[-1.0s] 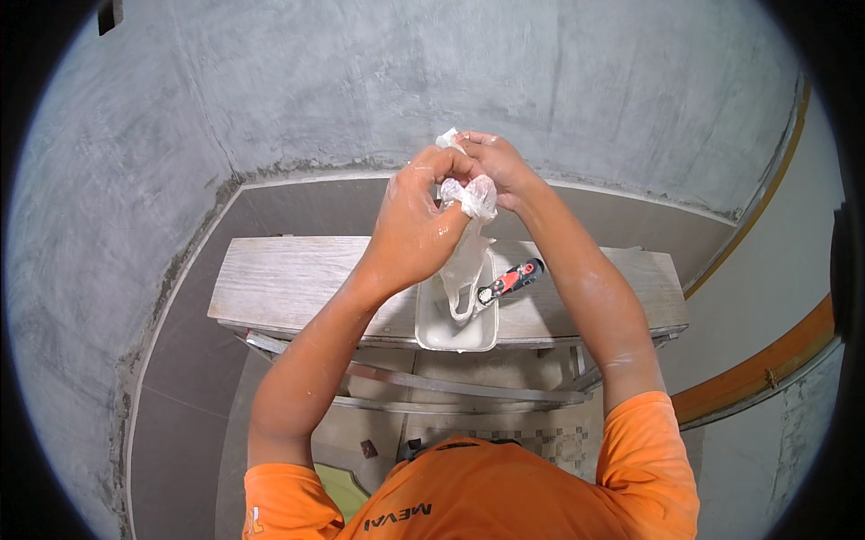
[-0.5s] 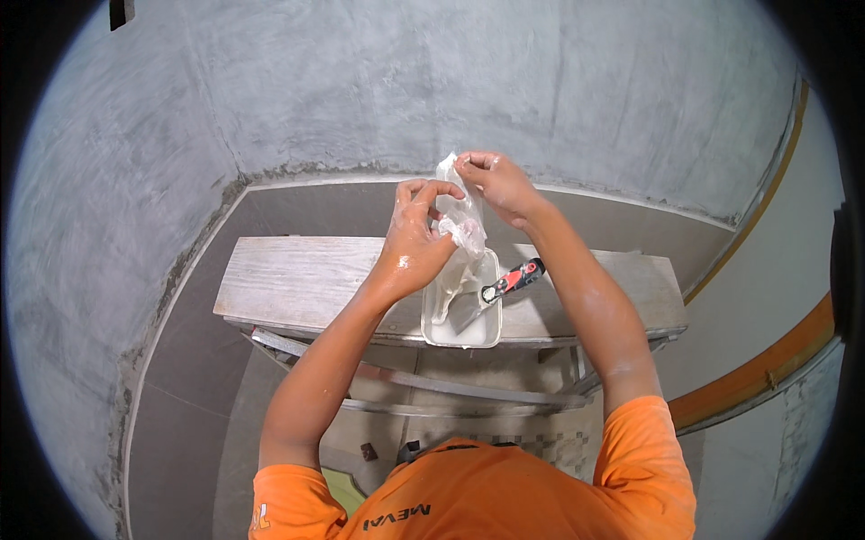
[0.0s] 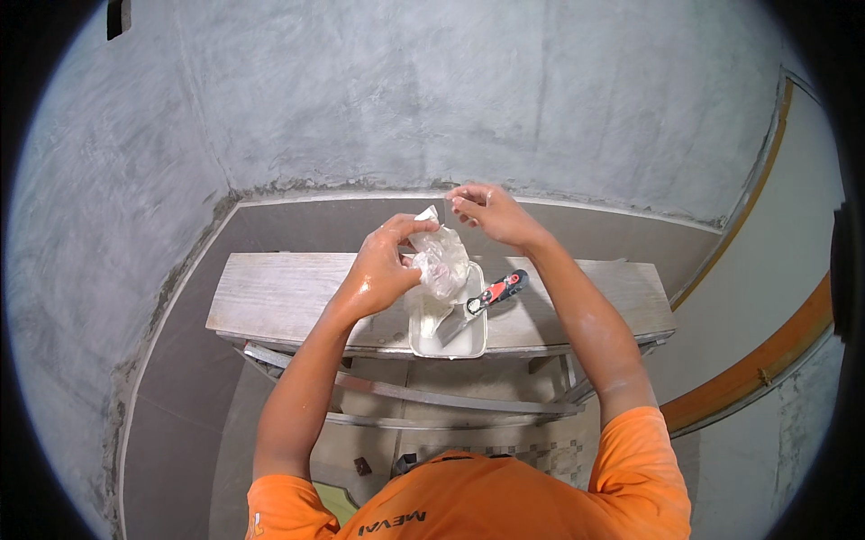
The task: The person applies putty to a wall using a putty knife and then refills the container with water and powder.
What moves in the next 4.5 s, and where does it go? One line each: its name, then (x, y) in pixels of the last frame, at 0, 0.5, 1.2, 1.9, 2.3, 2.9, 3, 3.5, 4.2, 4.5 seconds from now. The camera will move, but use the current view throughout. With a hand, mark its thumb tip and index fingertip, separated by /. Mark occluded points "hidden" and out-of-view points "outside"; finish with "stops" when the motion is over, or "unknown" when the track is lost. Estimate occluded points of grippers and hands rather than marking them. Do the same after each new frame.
clear plastic powder bag: (441, 259) (429, 283) (444, 274) (433, 270) (429, 260) (448, 250) (451, 250) (444, 247) (434, 226) (440, 231)
left hand: (418, 271)/(439, 230) (401, 315)/(439, 258) (433, 264)/(432, 221) (402, 210)/(395, 205) (396, 192)/(394, 194) (439, 213)/(426, 202) (448, 217)/(432, 200) (429, 207)/(432, 204) (421, 222)/(414, 200) (450, 251)/(432, 219)
right hand: (453, 204)/(448, 210) (443, 237)/(443, 242) (456, 189)/(454, 196) (473, 190)/(478, 200) (482, 225)/(470, 203) (482, 195)/(476, 197) (482, 196)/(476, 196) (476, 273)/(475, 258) (469, 245)/(468, 246) (469, 247)/(463, 251)

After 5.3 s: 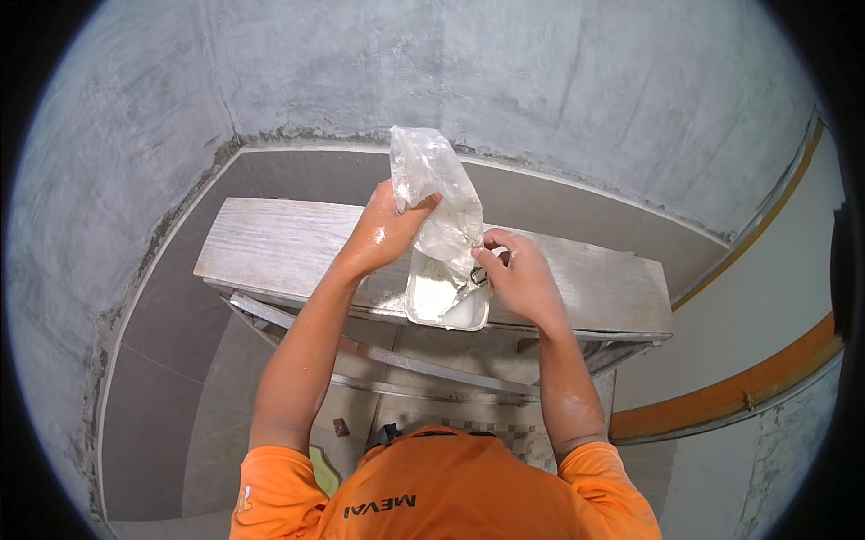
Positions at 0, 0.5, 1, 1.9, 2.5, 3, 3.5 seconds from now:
clear plastic powder bag: (438, 196) (433, 208) (435, 208) (431, 223) (436, 224) (432, 221) (407, 223)
left hand: (440, 202)/(437, 195) (448, 219)/(437, 210) (447, 230)/(445, 213) (442, 247)/(438, 229) (449, 252)/(448, 237) (448, 244)/(447, 232) (426, 253)/(426, 226)
right hand: (480, 253)/(480, 249) (483, 235)/(486, 240) (476, 238)/(475, 240) (467, 248)/(473, 246) (467, 247)/(474, 242) (466, 245)/(473, 246) (463, 263)/(461, 253)

